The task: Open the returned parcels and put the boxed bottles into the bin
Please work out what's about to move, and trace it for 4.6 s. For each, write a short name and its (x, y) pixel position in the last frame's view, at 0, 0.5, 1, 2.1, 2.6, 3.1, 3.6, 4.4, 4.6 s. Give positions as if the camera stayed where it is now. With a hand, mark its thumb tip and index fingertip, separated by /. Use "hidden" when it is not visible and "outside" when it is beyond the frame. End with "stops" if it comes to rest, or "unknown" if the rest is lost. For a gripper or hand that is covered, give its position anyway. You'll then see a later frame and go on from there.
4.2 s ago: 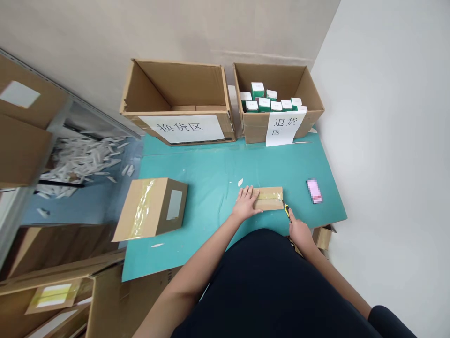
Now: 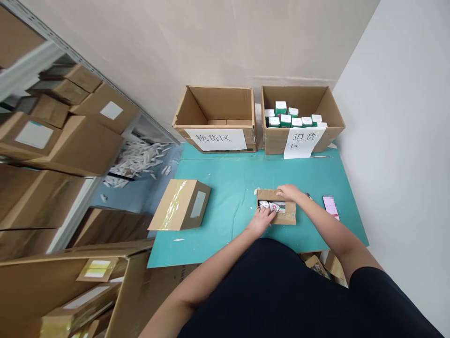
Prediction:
small brown cardboard parcel: (276, 207) (276, 206) (276, 207) (277, 213) (276, 214) stops
left hand: (269, 223)/(276, 212) (270, 220)/(276, 215) (269, 223)/(272, 224) (259, 217)/(256, 211) (262, 218)/(260, 213) (261, 221)/(261, 213) (259, 220)/(261, 216) (261, 225)/(260, 216) (261, 225)/(259, 215)
right hand: (277, 194)/(277, 192) (276, 193)/(277, 192) (277, 192)/(275, 186) (283, 215)/(285, 215) (288, 222)/(284, 214) (288, 217)/(289, 214) (308, 216)/(307, 210) (293, 222)/(289, 214) (292, 219)/(287, 209)

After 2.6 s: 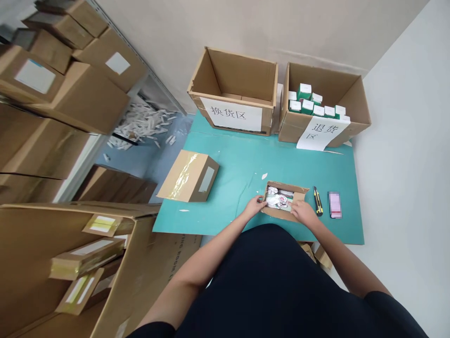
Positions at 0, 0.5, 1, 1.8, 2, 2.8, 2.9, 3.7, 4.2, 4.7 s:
right hand: (292, 212)/(288, 203) (292, 207)/(294, 203) (313, 209)/(312, 203) (297, 212)/(294, 204) (296, 209)/(292, 199) (290, 213)/(285, 196) (290, 213)/(285, 196) (284, 212)/(285, 194) (284, 213)/(285, 198) unknown

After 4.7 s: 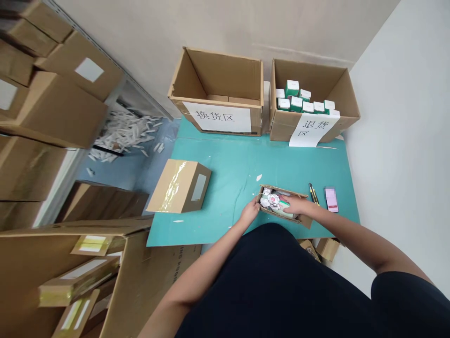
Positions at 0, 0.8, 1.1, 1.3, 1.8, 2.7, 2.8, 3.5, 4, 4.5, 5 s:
small brown cardboard parcel: (282, 205) (281, 206) (279, 191) (278, 185) (278, 179) (279, 183) stops
green and white product box: (283, 206) (284, 206) (284, 195) (287, 187) (291, 191) (280, 212) (280, 215) (272, 217) (265, 215) stops
left hand: (257, 204)/(262, 199) (259, 202)/(263, 192) (259, 194)/(264, 189) (258, 189)/(263, 182) (263, 190)/(264, 180) (272, 221)/(269, 203) (273, 225)/(270, 204) (270, 226)/(268, 208) (262, 225)/(264, 206) (259, 225)/(260, 205) (264, 224)/(259, 205)

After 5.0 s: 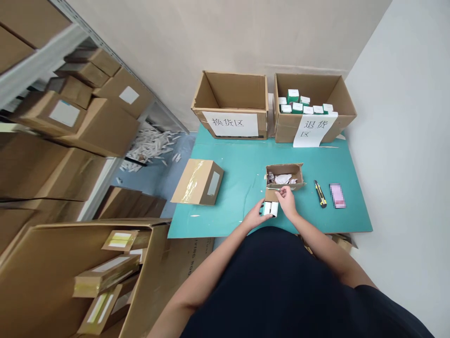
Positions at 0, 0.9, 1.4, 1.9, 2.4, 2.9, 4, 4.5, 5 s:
light green bottle: hidden hidden hidden (270, 211) (270, 210) (269, 208) (282, 192) (273, 186) (277, 190)
left hand: (271, 215)/(267, 199) (273, 212)/(268, 201) (272, 214)/(268, 201) (262, 207)/(263, 202) (266, 206)/(265, 199) (266, 205)/(264, 200) (256, 201)/(258, 194) (272, 209)/(266, 184) (265, 211)/(277, 195)
right hand: (277, 192)/(278, 191) (272, 208)/(268, 204) (275, 207)/(273, 204) (276, 210)/(274, 208) (274, 210)/(267, 204) (273, 208)/(267, 204) (288, 185)/(289, 166) (282, 168)/(282, 153) (289, 170)/(274, 166)

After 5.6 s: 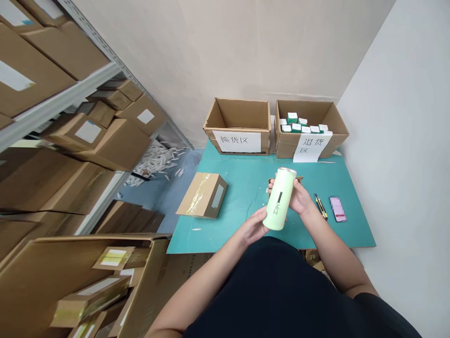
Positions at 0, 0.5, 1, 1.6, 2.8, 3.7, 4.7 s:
light green bottle: (279, 199) (278, 198) (274, 201) (275, 199) (272, 206) (279, 219) (272, 217)
left hand: (267, 212)/(281, 207) (270, 212)/(275, 202) (264, 210)/(277, 205) (263, 207)/(276, 204) (274, 224)/(269, 204) (272, 221)/(267, 205) (270, 210)/(268, 216)
right hand: (294, 178)/(275, 179) (288, 179)/(274, 177) (285, 181)/(273, 178) unknown

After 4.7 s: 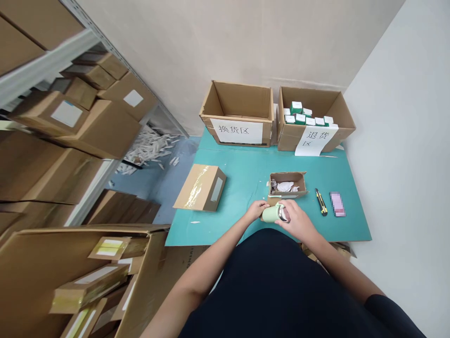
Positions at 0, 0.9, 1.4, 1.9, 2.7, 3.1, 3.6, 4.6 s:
left hand: (271, 205)/(268, 210) (270, 206)/(268, 212) (270, 206)/(267, 212) (271, 206)/(267, 211) (271, 208)/(270, 205) (268, 208)/(271, 206) (274, 217)/(274, 208) (272, 227)/(273, 214)
right hand: (277, 221)/(275, 205) (283, 221)/(281, 206) (276, 223)/(272, 209) (273, 224)/(268, 209) (277, 218)/(272, 213) (279, 218)/(275, 218) (285, 211)/(284, 215) (280, 217)/(280, 207)

